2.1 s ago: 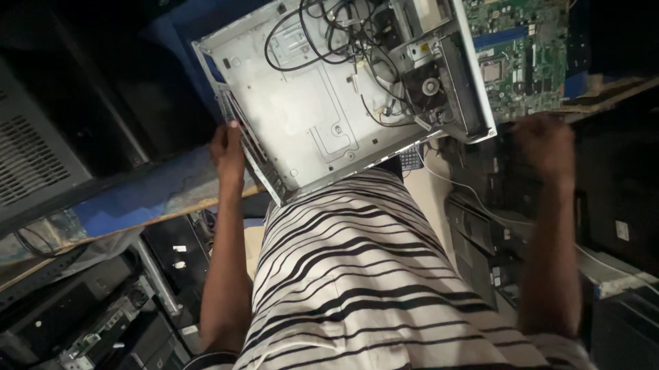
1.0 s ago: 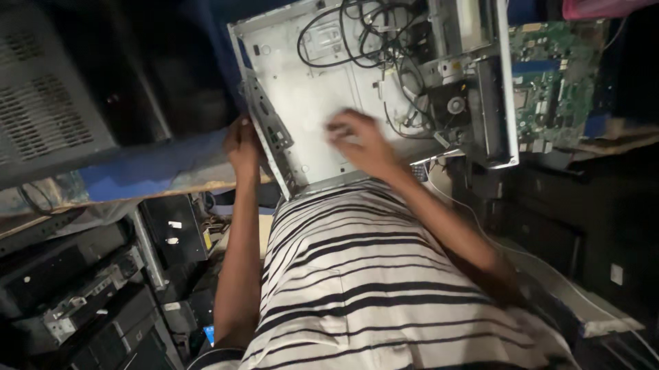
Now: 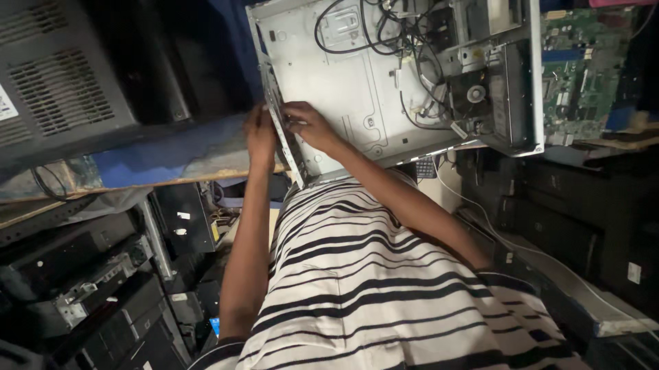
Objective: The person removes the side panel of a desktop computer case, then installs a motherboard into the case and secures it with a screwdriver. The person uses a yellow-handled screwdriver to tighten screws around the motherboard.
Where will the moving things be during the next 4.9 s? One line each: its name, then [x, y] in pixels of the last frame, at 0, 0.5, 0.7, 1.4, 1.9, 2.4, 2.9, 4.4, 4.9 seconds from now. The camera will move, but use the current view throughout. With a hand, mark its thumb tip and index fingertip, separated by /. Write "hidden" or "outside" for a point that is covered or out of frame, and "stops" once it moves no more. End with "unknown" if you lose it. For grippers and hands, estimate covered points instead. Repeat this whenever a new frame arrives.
left hand: [265, 110]/[270, 104] [265, 125]/[268, 111] [264, 121]/[266, 108] [265, 121]/[268, 107] [268, 118]/[272, 107] [269, 116]/[273, 108] [268, 117]/[274, 107] [272, 118]/[276, 106] [269, 112]/[278, 107]

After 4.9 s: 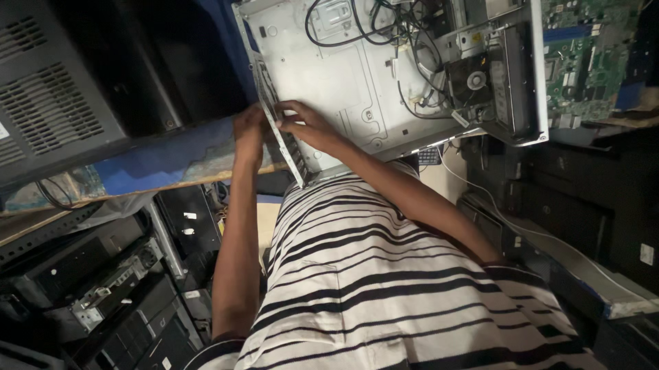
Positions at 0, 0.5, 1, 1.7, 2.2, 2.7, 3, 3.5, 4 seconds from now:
thin metal I/O shield plate: [271, 99] [272, 100] [274, 99] [274, 97] [280, 102] [305, 105] [290, 98] [284, 95] [283, 95]
left hand: [262, 111]/[271, 105] [277, 114]/[277, 117] [276, 111]/[273, 104] [255, 101]/[268, 105] [274, 93]/[260, 82] [270, 95]/[265, 85] [260, 98]/[269, 94] stops
right hand: [279, 126]/[277, 108] [274, 145]/[276, 106] [275, 143]/[277, 106] [281, 104]/[287, 102] [287, 111]/[287, 103] [320, 113]/[321, 108] [302, 110]/[304, 105] [293, 106]/[299, 104] [292, 108]/[296, 104]

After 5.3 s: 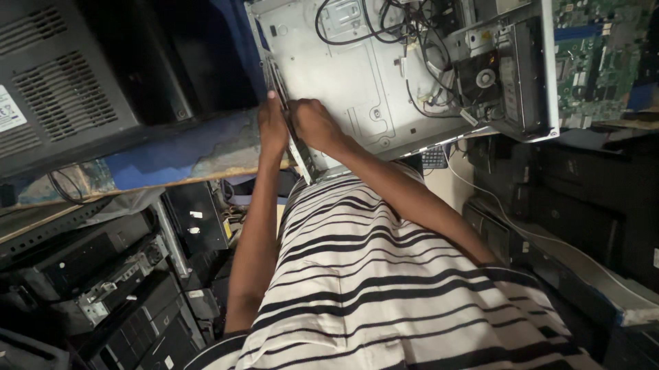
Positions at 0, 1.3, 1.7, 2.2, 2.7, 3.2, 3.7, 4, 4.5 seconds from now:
open silver desktop computer case: [397, 70] [398, 74] [397, 72] [398, 79] [380, 117] [368, 116] [333, 131] [327, 129] [314, 126]
thin metal I/O shield plate: [282, 99] [280, 101] [278, 89] [280, 88] hidden hidden hidden hidden [222, 159]
left hand: [270, 94]/[282, 105] [265, 87]/[279, 104] [283, 95]/[275, 71] [283, 102]/[280, 80] [291, 97]/[287, 92] [282, 65]/[280, 58] [241, 141]/[239, 138] [238, 137]/[236, 136] [243, 184]/[232, 184]
right hand: [292, 116]/[291, 112] [277, 95]/[276, 83] [289, 95]/[273, 72] [289, 88]/[278, 84] [291, 99]/[286, 98] [261, 58]/[258, 37] [226, 129]/[214, 115] [216, 126]/[208, 119] [205, 126]/[200, 126]

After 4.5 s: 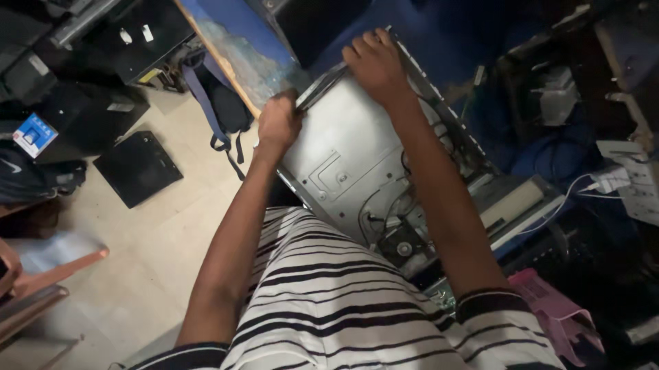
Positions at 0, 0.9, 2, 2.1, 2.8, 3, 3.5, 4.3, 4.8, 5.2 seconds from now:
open silver desktop computer case: [396, 170] [398, 162] [408, 167] [410, 167] [414, 165] [412, 164] [414, 162] [414, 161] [411, 149] [411, 151]
left hand: [302, 116]/[295, 104] [294, 113]/[287, 92] [296, 122]/[287, 113] [296, 120]/[287, 114] [295, 117]/[286, 105] [298, 117]/[287, 105] [302, 119]/[289, 103] [339, 89]/[331, 75] [340, 65]/[339, 61] [339, 67]/[338, 63]
right hand: [352, 59]/[350, 55] [319, 81]/[320, 79] [305, 95]/[304, 93] [307, 97]/[304, 95] [302, 109]/[301, 90] [303, 100]/[303, 90] [302, 109]/[303, 82] [363, 63]/[360, 60] [375, 37]/[377, 22] [380, 32]/[378, 28]

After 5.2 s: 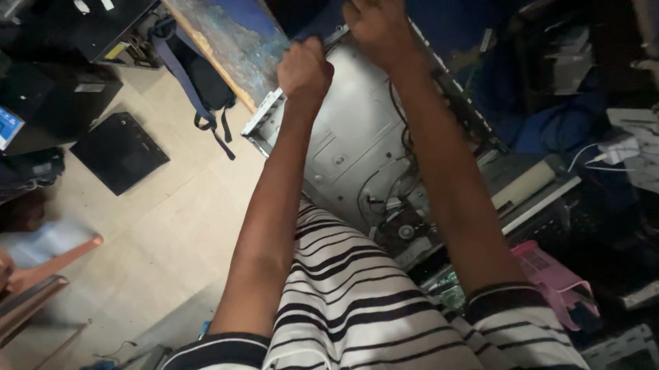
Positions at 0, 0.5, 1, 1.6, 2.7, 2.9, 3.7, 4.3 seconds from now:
open silver desktop computer case: [399, 149] [398, 147] [393, 150] [386, 160] [421, 141] [416, 144] [414, 152] [415, 153]
left hand: [314, 57]/[313, 53] [316, 55]/[316, 55] [331, 40]/[328, 31] [339, 32]/[333, 25] [360, 27]/[359, 23] [360, 28]/[361, 19] [359, 44]/[363, 33] [363, 43]/[362, 38]
right hand: [357, 17]/[355, 14] [354, 19]/[356, 17] [345, 34]/[347, 21] [345, 27]/[345, 22] [465, 235]/[489, 201] [373, 233]/[383, 209] [328, 79]/[355, 52] [351, 71]/[372, 46]

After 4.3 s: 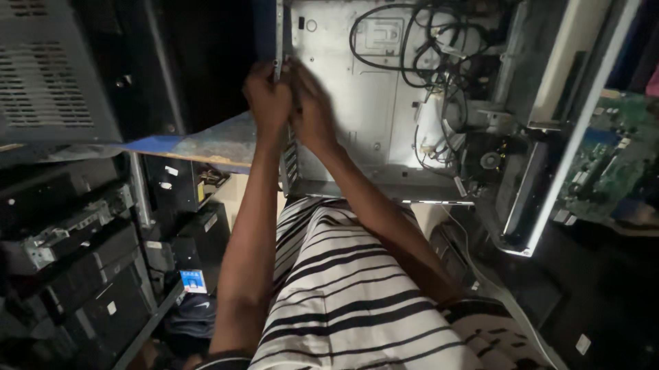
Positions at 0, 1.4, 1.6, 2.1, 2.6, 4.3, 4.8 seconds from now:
open silver desktop computer case: [417, 108] [410, 107] [409, 105] [403, 109] [407, 102] [400, 93] [400, 93]
thin metal I/O shield plate: [288, 87] [288, 102] [286, 100] [282, 105] hidden hidden hidden
left hand: [284, 68]/[282, 64] [290, 154]/[284, 154] [289, 151]/[280, 152] [284, 148]/[273, 153] [288, 150]/[273, 142] [280, 141]/[258, 139] [283, 142]/[261, 136]
right hand: [295, 98]/[290, 65] [295, 137]/[287, 74] [293, 140]/[286, 76] [294, 141]/[284, 84] [282, 130]/[260, 122] [276, 126]/[254, 118] unknown

